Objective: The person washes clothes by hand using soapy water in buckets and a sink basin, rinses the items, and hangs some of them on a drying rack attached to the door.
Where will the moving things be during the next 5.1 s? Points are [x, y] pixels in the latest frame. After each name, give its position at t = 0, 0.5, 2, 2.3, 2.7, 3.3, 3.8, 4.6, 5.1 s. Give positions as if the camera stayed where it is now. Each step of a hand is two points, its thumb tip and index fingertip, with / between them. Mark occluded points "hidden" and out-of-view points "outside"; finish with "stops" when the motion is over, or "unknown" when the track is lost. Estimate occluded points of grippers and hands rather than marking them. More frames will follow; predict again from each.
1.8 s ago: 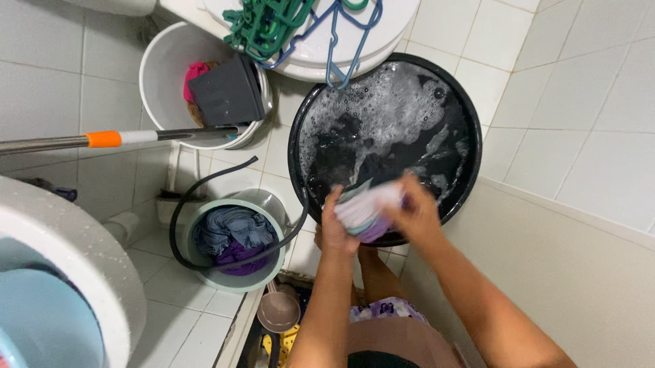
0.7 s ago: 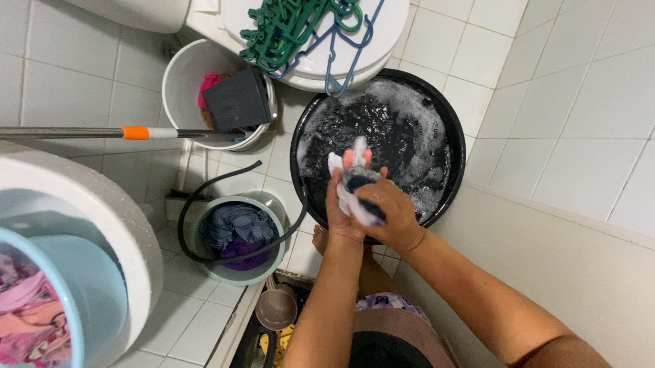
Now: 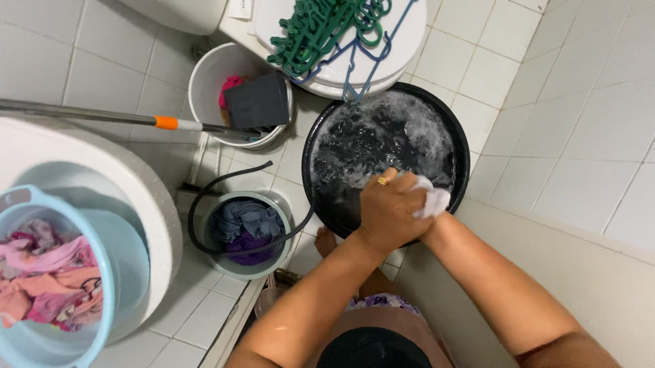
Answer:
white, mint and purple garment: [428, 199] [284, 205] hidden hidden hidden hidden hidden [57, 314] [57, 314]
small pink cloth: hidden hidden [306, 192] [306, 192] [306, 192] [311, 154] [327, 160] [341, 212] [263, 243]
left hand: [438, 205]/[431, 196] [267, 196]/[256, 190] [272, 179]/[263, 167] [265, 161]/[249, 153] [278, 145]/[267, 139] [303, 149]/[298, 148] [327, 149]/[330, 151] [345, 203]/[342, 194] [308, 236]/[322, 257]
right hand: [398, 168]/[383, 172] [329, 179]/[314, 177] [326, 187]/[329, 178] [305, 173]/[306, 157] [306, 146]/[311, 137] [329, 144]/[333, 143] [326, 166]/[322, 169] [366, 223]/[358, 217] [359, 265]/[349, 258]

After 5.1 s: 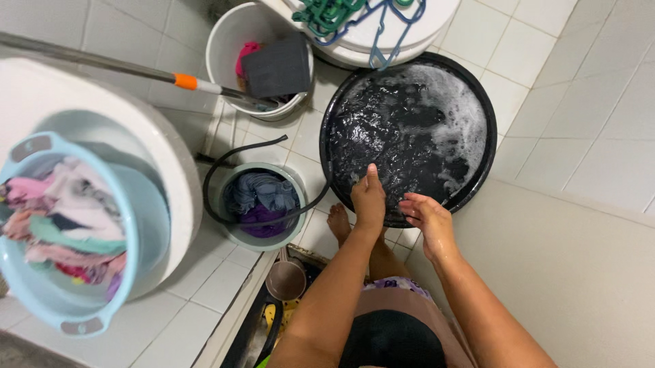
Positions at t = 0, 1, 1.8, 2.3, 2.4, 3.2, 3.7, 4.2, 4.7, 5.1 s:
small pink cloth: [315, 176] [94, 228] [94, 228] hidden hidden hidden hidden hidden hidden hidden
black hose: [215, 217] [215, 217] [215, 217] [215, 217] [215, 217] [307, 170] [285, 134] [270, 130] stops
blue-gray garment: [262, 192] [262, 192] [262, 192] [262, 192] [262, 192] [262, 192] [262, 192] [262, 192] [262, 192] [286, 168]
left hand: [370, 165]/[381, 191] [35, 269]/[6, 263] [242, 194]/[251, 187] [317, 208]/[313, 201] [317, 203]/[310, 191] [306, 162]/[298, 161] [286, 138]/[282, 142] [307, 117]/[303, 114] [320, 182]/[317, 180] [317, 173]/[306, 160]
right hand: [419, 202]/[407, 195] [347, 181]/[338, 181] [383, 193]/[373, 190] [394, 203]/[388, 201] [388, 195]/[383, 194] [387, 185]/[380, 185] [384, 191]/[377, 190] [385, 185]/[379, 185] [373, 172]/[368, 173] [371, 173]/[366, 174]

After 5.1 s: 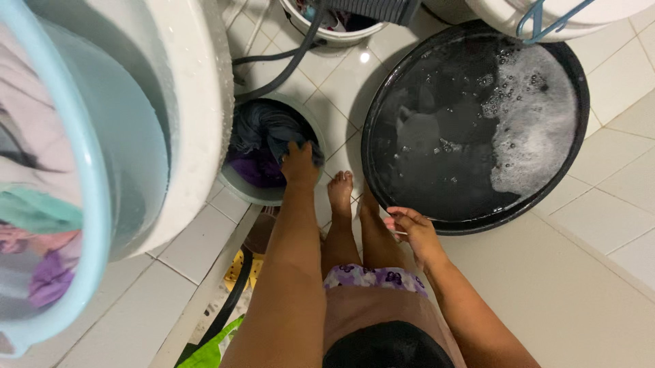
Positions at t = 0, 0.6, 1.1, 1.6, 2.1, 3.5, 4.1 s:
blue-gray garment: [268, 128] [261, 218] outside [519, 182] [453, 99] stops
green garment: hidden hidden hidden [283, 157] [295, 125] [253, 184] [380, 115]
purple garment: [254, 169] [254, 169] [254, 169] [254, 169] [254, 169] [254, 169] [295, 148]
left hand: [316, 166]/[308, 141] [264, 225]/[249, 247] outside [337, 206]/[338, 192] [293, 151]/[295, 132] [291, 215]/[298, 203] [295, 169]/[289, 160]
right hand: [398, 214]/[389, 210] [380, 234]/[370, 224] [350, 279]/[349, 240] [484, 197]/[511, 181] [432, 171]/[433, 157] [317, 188]/[320, 160] [443, 173]/[457, 155]

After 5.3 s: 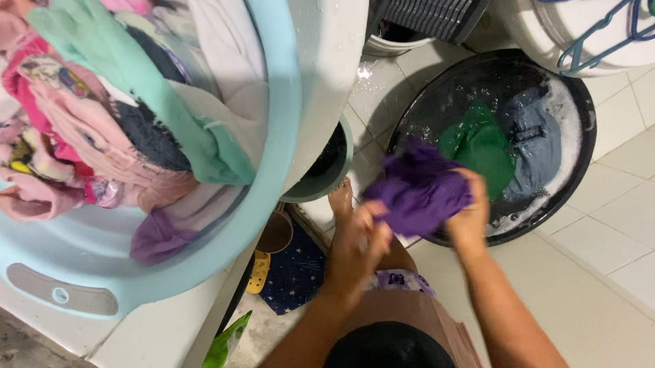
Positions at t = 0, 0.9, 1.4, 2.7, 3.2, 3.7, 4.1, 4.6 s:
purple garment: [418, 191] [491, 183] stops
black garment: hidden [315, 165] [356, 190] [444, 165] stops
black garment: hidden hidden hidden [342, 150] [435, 141] [481, 145] stops
orange patterned garment: hidden [331, 128] [331, 128] [331, 128] [331, 128] [318, 143] [327, 175] [345, 191]
left hand: [384, 230]/[385, 213] [335, 178]/[324, 184] [401, 237]/[383, 237] [327, 180]/[321, 186] [339, 155]/[334, 154] [326, 154]/[319, 145] [327, 192]/[322, 185] [337, 254]/[337, 243]
right hand: [438, 193]/[451, 174] [420, 225]/[420, 212] [379, 193]/[384, 177] [389, 209]/[394, 190] [444, 194]/[460, 177] [505, 223]/[546, 213] [415, 221]/[418, 204] [344, 205]/[347, 155]

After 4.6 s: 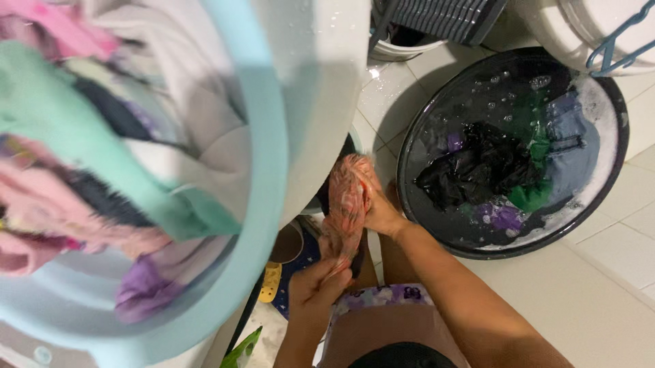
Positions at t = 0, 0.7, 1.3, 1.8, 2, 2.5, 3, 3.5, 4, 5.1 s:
orange patterned garment: [346, 210] [317, 234] [318, 220] [378, 203] [474, 204] [501, 175] stops
large black garment with gray trim: [336, 137] [336, 137] [336, 137] [336, 137] [336, 137] [333, 194] [390, 230] [344, 281] [319, 286] [384, 327]
left hand: [341, 276]/[341, 263] [322, 200]/[332, 196] [287, 206]/[290, 200] [340, 203]/[338, 189] [331, 194]/[328, 187] [318, 209]/[290, 189] [345, 239]/[335, 236] [315, 271]/[317, 259] [313, 213]/[331, 204] [334, 239]/[355, 226]
right hand: [348, 220]/[349, 168] [329, 244]/[316, 238] [327, 181]/[316, 185] [417, 188]/[403, 187] [512, 208]/[492, 196] [483, 245]/[497, 229] [391, 251]/[396, 220] [346, 221]/[339, 201] [358, 292]/[339, 279] [362, 328]/[356, 308]

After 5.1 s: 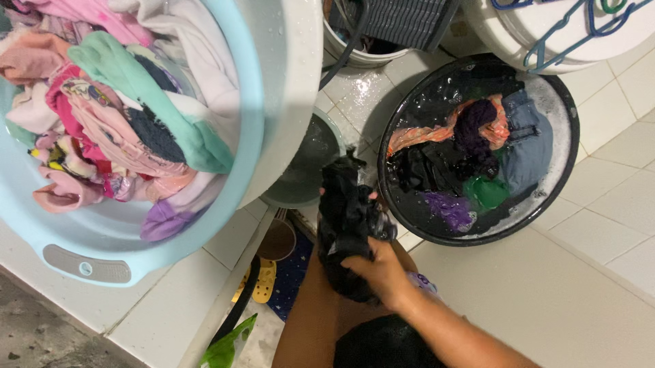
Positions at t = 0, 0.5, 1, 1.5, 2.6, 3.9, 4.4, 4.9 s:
large black garment with gray trim: [348, 225] [388, 220] [398, 200] [390, 182] [397, 187] [480, 128] stops
pale green bucket: [302, 158] [302, 158] [302, 158] [302, 158] [302, 158] [285, 169] [296, 155] [314, 175]
left hand: [317, 196]/[336, 187] [356, 187]/[371, 185] [388, 190]/[375, 184] [323, 176]/[352, 162] [418, 213]/[415, 186] [328, 199]/[319, 193] [301, 185]/[298, 180] [276, 166]/[280, 162]
right hand: [345, 264]/[339, 250] [408, 180]/[400, 178] [414, 153]/[401, 152] [422, 167]/[422, 150] [387, 147]/[371, 165] [463, 164]/[459, 157] [442, 207]/[435, 198] [452, 219]/[444, 210]

